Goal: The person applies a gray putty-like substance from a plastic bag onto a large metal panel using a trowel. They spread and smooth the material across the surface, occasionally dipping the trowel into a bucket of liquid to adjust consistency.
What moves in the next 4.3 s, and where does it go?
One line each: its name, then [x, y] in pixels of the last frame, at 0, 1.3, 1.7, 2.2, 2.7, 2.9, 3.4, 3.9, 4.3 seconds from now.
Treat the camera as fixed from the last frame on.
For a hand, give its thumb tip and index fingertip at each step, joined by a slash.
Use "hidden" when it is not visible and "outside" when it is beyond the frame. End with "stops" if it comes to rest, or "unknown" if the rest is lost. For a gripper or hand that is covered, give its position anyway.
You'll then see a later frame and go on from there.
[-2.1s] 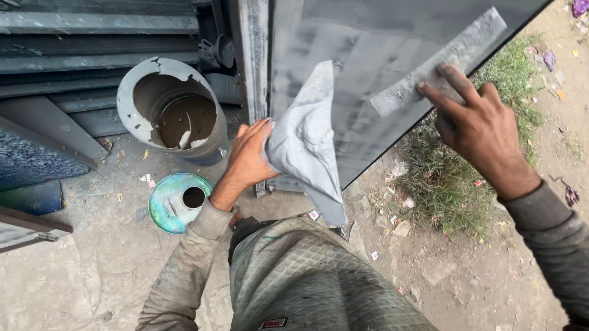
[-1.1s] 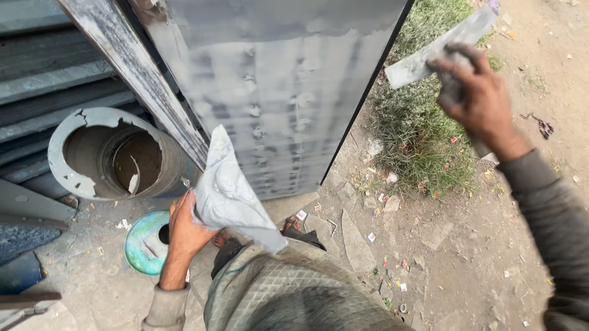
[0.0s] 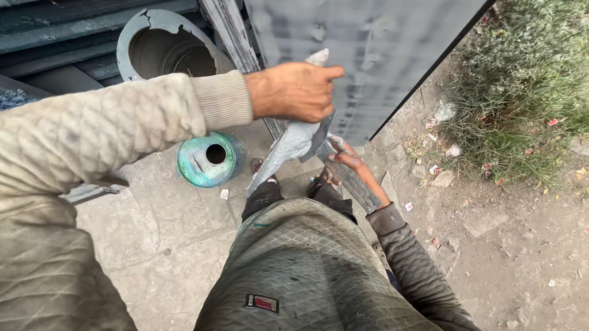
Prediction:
wide metal scraper with gray putty mound: [296, 136] [358, 135] [429, 151] [444, 163] [446, 166] [417, 145] [292, 123] [278, 139] [317, 139]
T-shaped metal putty trowel: [335, 158] [456, 129] [473, 166] [534, 209] [511, 215] [450, 183] outside outside outside
left hand: [306, 107]/[304, 100] [344, 162]/[343, 127] [404, 165]/[417, 114] [422, 179]/[424, 140] [413, 164]/[443, 131] [388, 148]/[409, 113] [285, 146]/[272, 109] [276, 162]/[262, 131] [314, 160]/[304, 126]
right hand: [335, 158]/[326, 137] [445, 183]/[452, 142] [458, 199]/[473, 162] [473, 230]/[519, 210] [495, 240]/[506, 209] [477, 232]/[457, 200] [497, 52]/[464, 23] outside outside

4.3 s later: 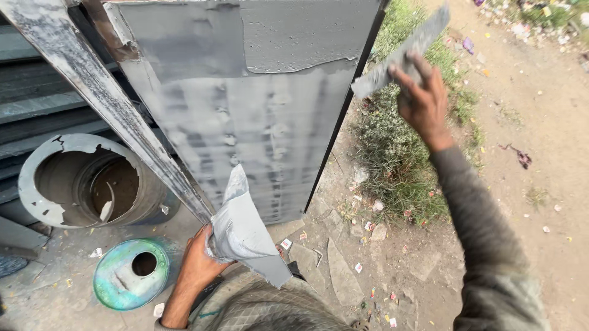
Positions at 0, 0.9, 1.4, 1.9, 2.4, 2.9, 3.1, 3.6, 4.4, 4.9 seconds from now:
wide metal scraper with gray putty mound: [239, 232] [220, 213] [226, 222] [249, 214] [278, 212] [200, 230] [200, 230] [220, 221] [199, 237] [171, 259]
T-shaped metal putty trowel: [405, 57] [261, 69] [283, 61] [403, 85] [350, 165] [168, 64] [192, 50] [385, 121] [375, 44] [198, 43]
left hand: [239, 253]/[224, 222] [212, 232]/[191, 199] [219, 245]/[205, 215] [249, 239]/[234, 206] [270, 233]/[261, 193] [195, 252]/[175, 224] [196, 255]/[178, 224] [223, 243]/[202, 212] [204, 266]/[179, 235] [179, 286]/[149, 263]
right hand: [404, 75]/[389, 62] [294, 93]/[252, 80] [329, 60]/[284, 38] [406, 118]/[397, 90] [358, 187]/[345, 161] [205, 91]/[165, 77] [221, 79]/[190, 62] [389, 149]/[379, 126] [399, 58]/[381, 33] [247, 48]/[186, 34]

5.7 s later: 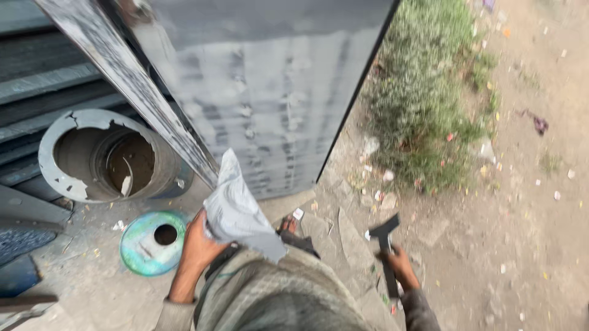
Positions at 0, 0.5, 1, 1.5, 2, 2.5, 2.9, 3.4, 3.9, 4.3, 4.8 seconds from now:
wide metal scraper with gray putty mound: [236, 211] [284, 190] [254, 197] [251, 235] [171, 227] [226, 213] [213, 225] [179, 228] [185, 237] [99, 214] [146, 243]
T-shaped metal putty trowel: [385, 235] [328, 186] [308, 169] [290, 249] [276, 223] [254, 234] [257, 222] [274, 166] [236, 198] [248, 221] [195, 76]
left hand: [237, 236]/[222, 205] [282, 213]/[271, 176] [238, 182]/[239, 170] [246, 192]/[248, 184] [170, 246]/[161, 207] [221, 237]/[204, 197] [188, 236]/[179, 201] [186, 251]/[157, 227] [177, 255]/[156, 216] [106, 231]/[75, 200] [143, 264]/[129, 238]
right hand: [383, 241]/[379, 233] [332, 205]/[328, 195] [319, 188]/[312, 169] [282, 247]/[266, 236] [288, 246]/[278, 220] [253, 250]/[251, 219] [302, 235]/[270, 233] [285, 204]/[280, 169] [253, 229]/[228, 206] [253, 236]/[238, 200] [195, 96]/[183, 66]

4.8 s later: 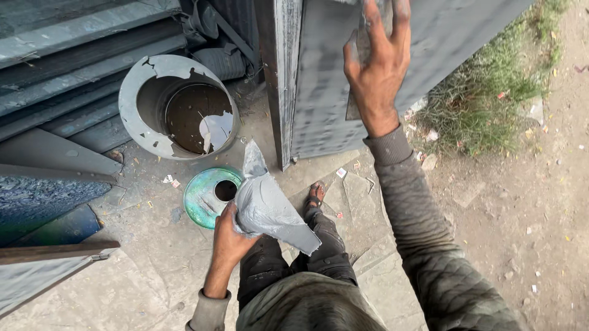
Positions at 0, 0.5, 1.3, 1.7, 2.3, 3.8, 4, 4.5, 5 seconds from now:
wide metal scraper with gray putty mound: [265, 206] [251, 222] [295, 182] [306, 177] [268, 186] [328, 214] [333, 266] [290, 263] [298, 234]
T-shaped metal putty trowel: [370, 20] [347, 47] [345, 169] [339, 162] [350, 105] [395, 184] [363, 205] [335, 305] [370, 213]
left hand: [266, 228]/[247, 200] [255, 238]/[241, 214] [296, 200]/[283, 177] [290, 197]/[283, 175] [271, 203]/[254, 182] [306, 219]/[306, 203] [326, 240]/[328, 227] [284, 214]/[286, 203] [298, 255]/[276, 227]
right hand: [354, 46]/[367, 6] [337, 76]/[335, 47] [333, 183]/[338, 160] [362, 182]/[345, 173] [345, 105]/[352, 89] [396, 210]/[393, 181] [378, 221]/[361, 198] [330, 296]/[303, 277] [381, 258]/[372, 220]

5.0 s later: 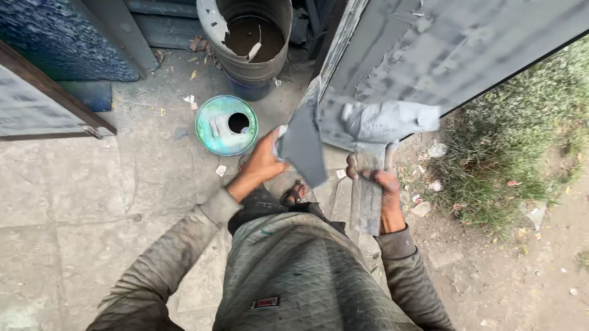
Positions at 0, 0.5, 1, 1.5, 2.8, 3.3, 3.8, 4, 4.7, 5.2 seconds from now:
wide metal scraper with gray putty mound: [300, 140] [339, 135] [357, 125] [336, 116] [334, 139] [303, 105] [276, 133] [263, 138] [258, 159] [316, 135]
T-shaped metal putty trowel: [375, 134] [404, 120] [418, 145] [445, 141] [411, 152] outside [421, 10] [402, 21] [347, 99] [340, 132]
left hand: [291, 158]/[285, 124] [319, 148]/[318, 106] [344, 148]/[338, 109] [320, 139]/[313, 102] [324, 153]/[320, 118] [289, 124]/[283, 88] [267, 147]/[264, 118] [256, 151]/[254, 127] [253, 168]/[251, 143] [306, 143]/[313, 114]
right hand: [367, 179]/[374, 145] [405, 159]/[407, 121] [383, 180]/[407, 150] [429, 183]/[438, 148] [404, 182]/[402, 144] [444, 25]/outside unknown

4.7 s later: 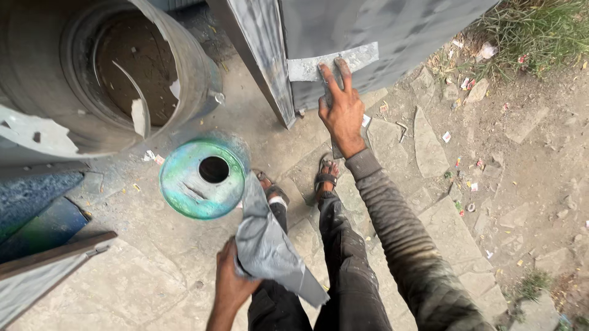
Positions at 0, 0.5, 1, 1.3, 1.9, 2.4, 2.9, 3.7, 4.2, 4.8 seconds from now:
wide metal scraper with gray putty mound: [267, 246] [326, 189] [268, 173] [245, 172] [261, 150] [247, 206] [244, 207] [224, 178] [246, 193] [233, 190]
T-shaped metal putty trowel: [333, 68] [370, 180] [432, 30] [354, 64] [351, 139] outside outside [373, 109] [356, 107] [342, 107]
left hand: [270, 265]/[243, 232] [320, 210]/[301, 158] [266, 202]/[235, 163] [254, 192]/[225, 168] [275, 181]/[224, 161] [261, 234]/[210, 214] [259, 231]/[218, 210] [248, 207]/[193, 178] [259, 217]/[215, 194] [247, 213]/[207, 188]
right hand: [324, 98]/[323, 62] [381, 205]/[368, 172] [409, 13]/outside [347, 90]/[345, 56] [372, 181]/[352, 153] outside unknown

